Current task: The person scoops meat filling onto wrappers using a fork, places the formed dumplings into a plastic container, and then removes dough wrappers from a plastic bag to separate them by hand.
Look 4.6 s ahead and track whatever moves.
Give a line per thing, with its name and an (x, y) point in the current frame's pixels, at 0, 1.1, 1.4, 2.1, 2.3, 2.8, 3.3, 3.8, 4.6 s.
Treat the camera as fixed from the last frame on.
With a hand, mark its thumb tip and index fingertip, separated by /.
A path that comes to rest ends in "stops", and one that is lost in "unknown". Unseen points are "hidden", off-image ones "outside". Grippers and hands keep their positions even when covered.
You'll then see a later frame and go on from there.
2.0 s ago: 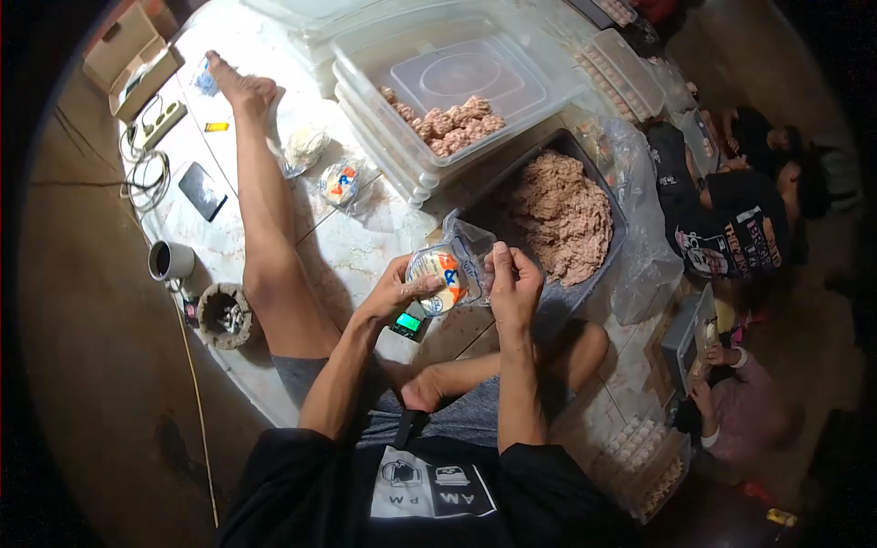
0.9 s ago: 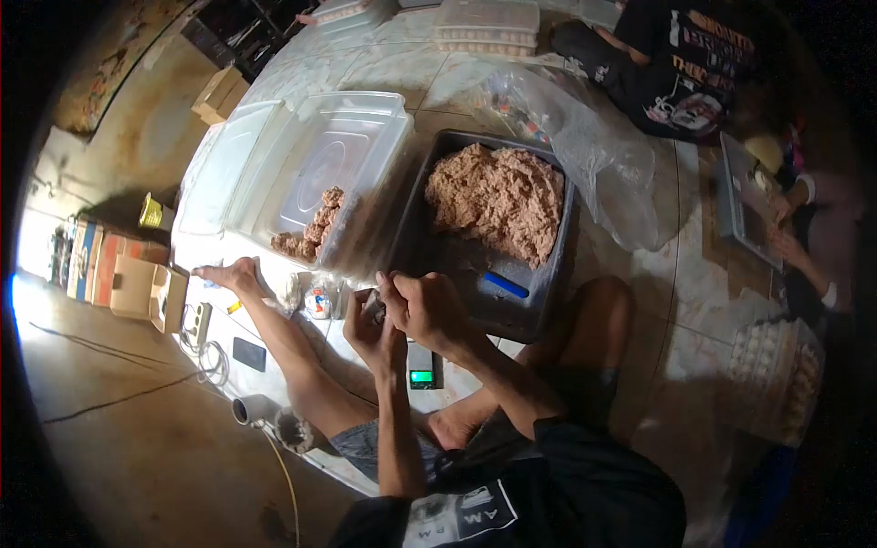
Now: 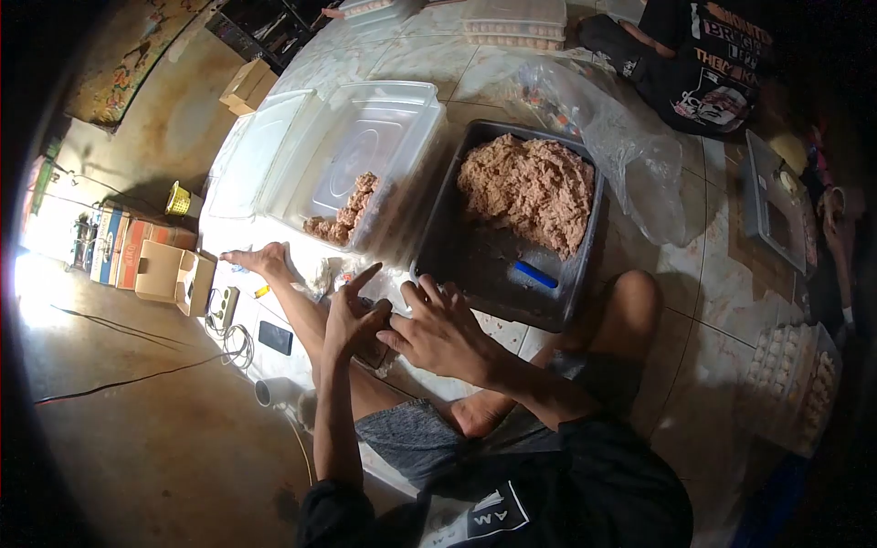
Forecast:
clear printed plastic wrapper bag: (380, 336) (410, 288) (421, 261) (458, 253) (457, 247) (424, 257) (331, 315) (322, 304) (319, 307)
stack of round dough wrappers: hidden (409, 296) (418, 274) (448, 268) (448, 268) (483, 261) (507, 256) (433, 313) (398, 339)
left hand: (385, 306)/(377, 267) (350, 282)/(380, 267) (380, 249)/(415, 243) (432, 260)/(422, 254) (419, 254)/(419, 247) (391, 249)/(387, 242) (307, 333)/(312, 334) (330, 325)/(344, 313) (370, 334)/(402, 324)
right hand: (385, 335)/(404, 321) (437, 299)/(463, 325) (430, 289)/(450, 302) (470, 243)/(444, 244) (473, 234)/(447, 236) (495, 227)/(472, 228) (507, 212)/(485, 234) (414, 270)/(427, 286) (382, 355)/(390, 328)

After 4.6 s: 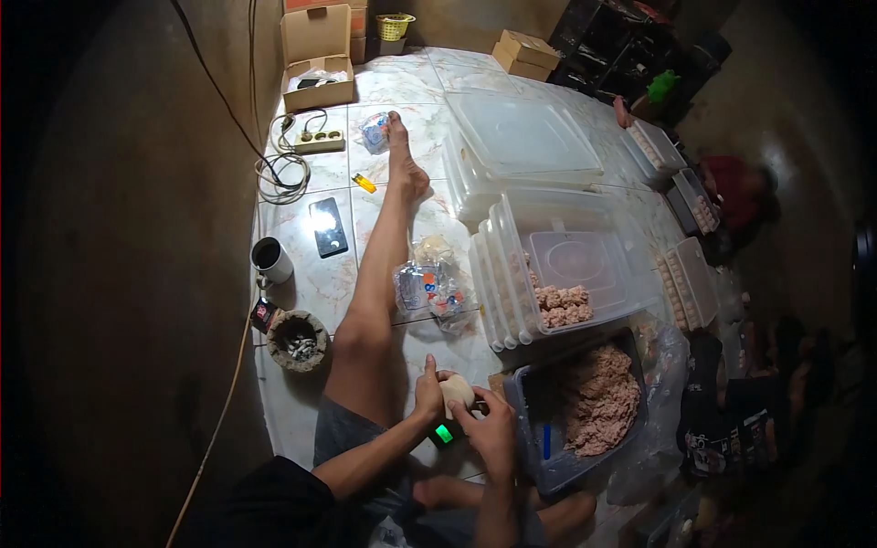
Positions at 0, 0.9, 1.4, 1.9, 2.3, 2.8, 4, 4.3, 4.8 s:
stack of round dough wrappers: (456, 395) (469, 398) (481, 415) (478, 420) (475, 417) (476, 415) (438, 403) (455, 414) (456, 407)
left hand: (427, 355)/(454, 378) (449, 356)/(492, 377) (461, 370)/(494, 396) (465, 373)/(495, 399) (465, 373)/(493, 401) (468, 374)/(496, 402) (449, 360)/(453, 389) (461, 369)/(467, 389) (462, 377)/(454, 388)
right hand: (453, 404)/(474, 390) (476, 401)/(488, 393) (491, 423)/(490, 412) (492, 425)/(495, 414) (490, 422)/(502, 412) (493, 417)/(504, 407) (491, 430)/(485, 410) (506, 412)/(490, 398) (487, 403)/(474, 391)

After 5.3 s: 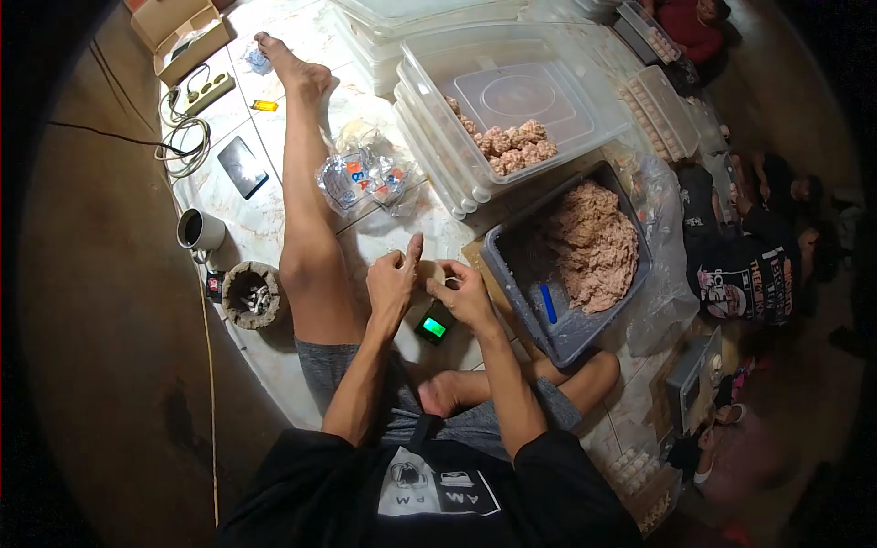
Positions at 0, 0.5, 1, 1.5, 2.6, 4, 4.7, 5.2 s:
stack of round dough wrappers: (428, 278) (425, 258) stops
clear printed plastic wrapper bag: (391, 182) (391, 182) (379, 170) (430, 255) (435, 263) (409, 268) (440, 273) (385, 209)
stack of round dough wrappers: hidden hidden (378, 172) (429, 267) (435, 273) (412, 257) (440, 254) (504, 272)
left hand: (417, 239)/(408, 272) (410, 251)/(398, 245) (379, 236)/(389, 245) (422, 252)/(415, 281) (421, 255)/(412, 271) (369, 238)/(409, 235) (400, 239)/(416, 254) (353, 214)/(366, 201)
right hand: (425, 281)/(429, 269) (428, 245)/(442, 232) (401, 165)/(406, 176) (440, 269)/(446, 270) (451, 259)/(457, 272) (443, 297)/(439, 276) (437, 295)/(456, 265) (498, 297)/(517, 273)

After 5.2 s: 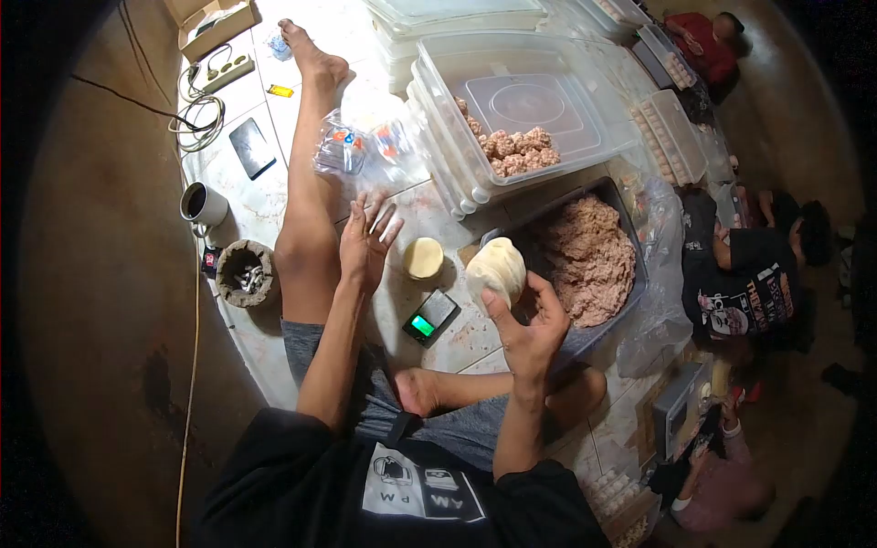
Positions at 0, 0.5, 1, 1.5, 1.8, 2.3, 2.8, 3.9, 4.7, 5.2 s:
stack of round dough wrappers: (496, 271) (421, 268) (419, 278) (414, 296) (435, 295) (426, 280) (430, 273) (430, 284) (389, 287) (399, 284)
left hand: (354, 202)/(368, 192) (378, 239)/(426, 245) (411, 252)/(406, 264) (381, 226)/(446, 240) (369, 225)/(446, 232) (383, 223)/(457, 237) (386, 225)/(455, 240) (411, 238)/(431, 260) (414, 243)/(412, 283) (406, 237)/(432, 264)
right hand: (487, 295)/(509, 274) (416, 276)/(443, 267) (413, 300)/(428, 272) (429, 298)/(424, 278) (449, 296)/(437, 280) (430, 283)/(438, 270) (444, 284)/(456, 266) (434, 289)/(453, 276) (459, 284)/(448, 273) (436, 301)/(453, 274)

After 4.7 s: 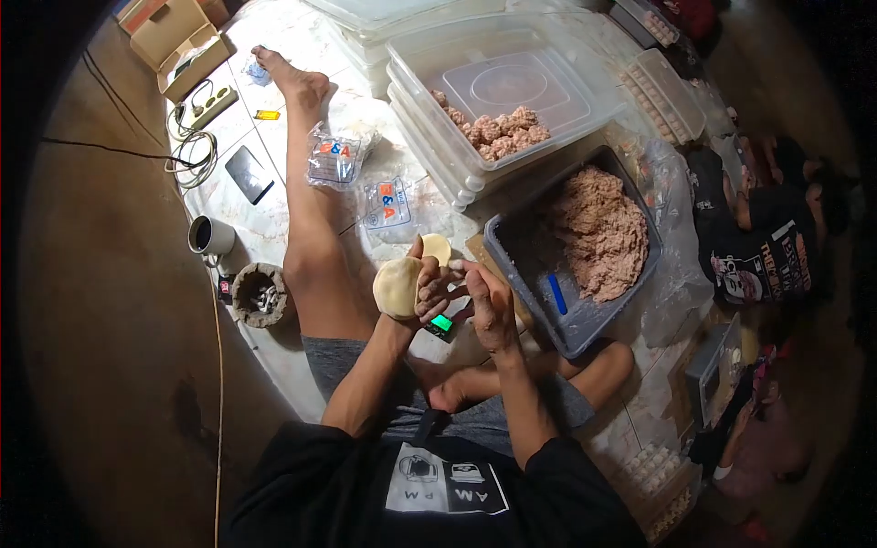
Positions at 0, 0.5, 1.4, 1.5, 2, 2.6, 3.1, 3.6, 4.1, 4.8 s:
stack of round dough wrappers: (399, 288) (409, 284) (433, 249) (433, 248) (430, 251) (421, 252) stops
plastic bag of dough wrappers: (355, 125) (355, 125) (355, 125) (355, 125) (355, 125) (355, 125) (349, 126) (316, 81) (431, 256) (401, 241)
left hand: (417, 241)/(418, 281) (409, 236)/(438, 259) (418, 226)/(414, 237) (414, 227)/(417, 243) (413, 216)/(429, 231) (385, 231)/(405, 230) (381, 233)/(396, 229) (355, 233)/(374, 229) (439, 260)/(443, 234) (401, 241)/(415, 225)
right hand: (464, 275)/(454, 266) (442, 295)/(458, 267) (428, 253)/(456, 232) (432, 244)/(463, 227) (438, 226)/(442, 237) (391, 183)/(408, 175) (367, 126)/(376, 145) (356, 55)/(368, 74) (491, 202)/(493, 226) (542, 236)/(527, 251)

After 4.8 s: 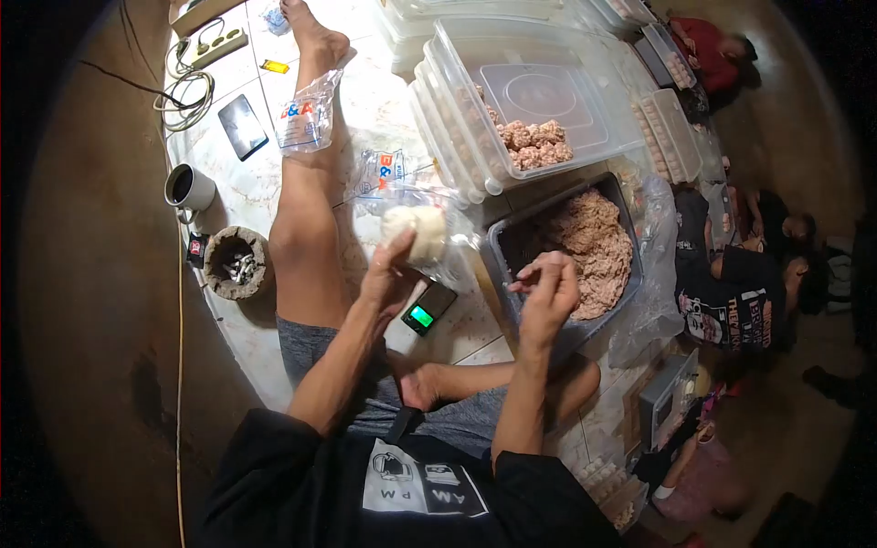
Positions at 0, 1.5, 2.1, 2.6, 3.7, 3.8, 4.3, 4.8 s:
plastic bag of dough wrappers: (415, 233) (440, 251) (443, 254) (441, 263) (446, 268) (442, 268) (439, 258) (446, 260)
left hand: (410, 232)/(424, 216) (435, 246)/(433, 260) (434, 249)/(424, 268) (436, 264)/(426, 273) (444, 259)/(437, 240) (445, 260)/(441, 240) (433, 244)/(420, 243) (440, 257)/(418, 258)
right hand: (555, 255)/(536, 265) (443, 255)/(455, 263) (446, 261)/(455, 267) (450, 267)/(458, 271) (463, 263)/(467, 267) (462, 264)/(466, 269) (448, 273)/(453, 280) (488, 251)/(491, 261)

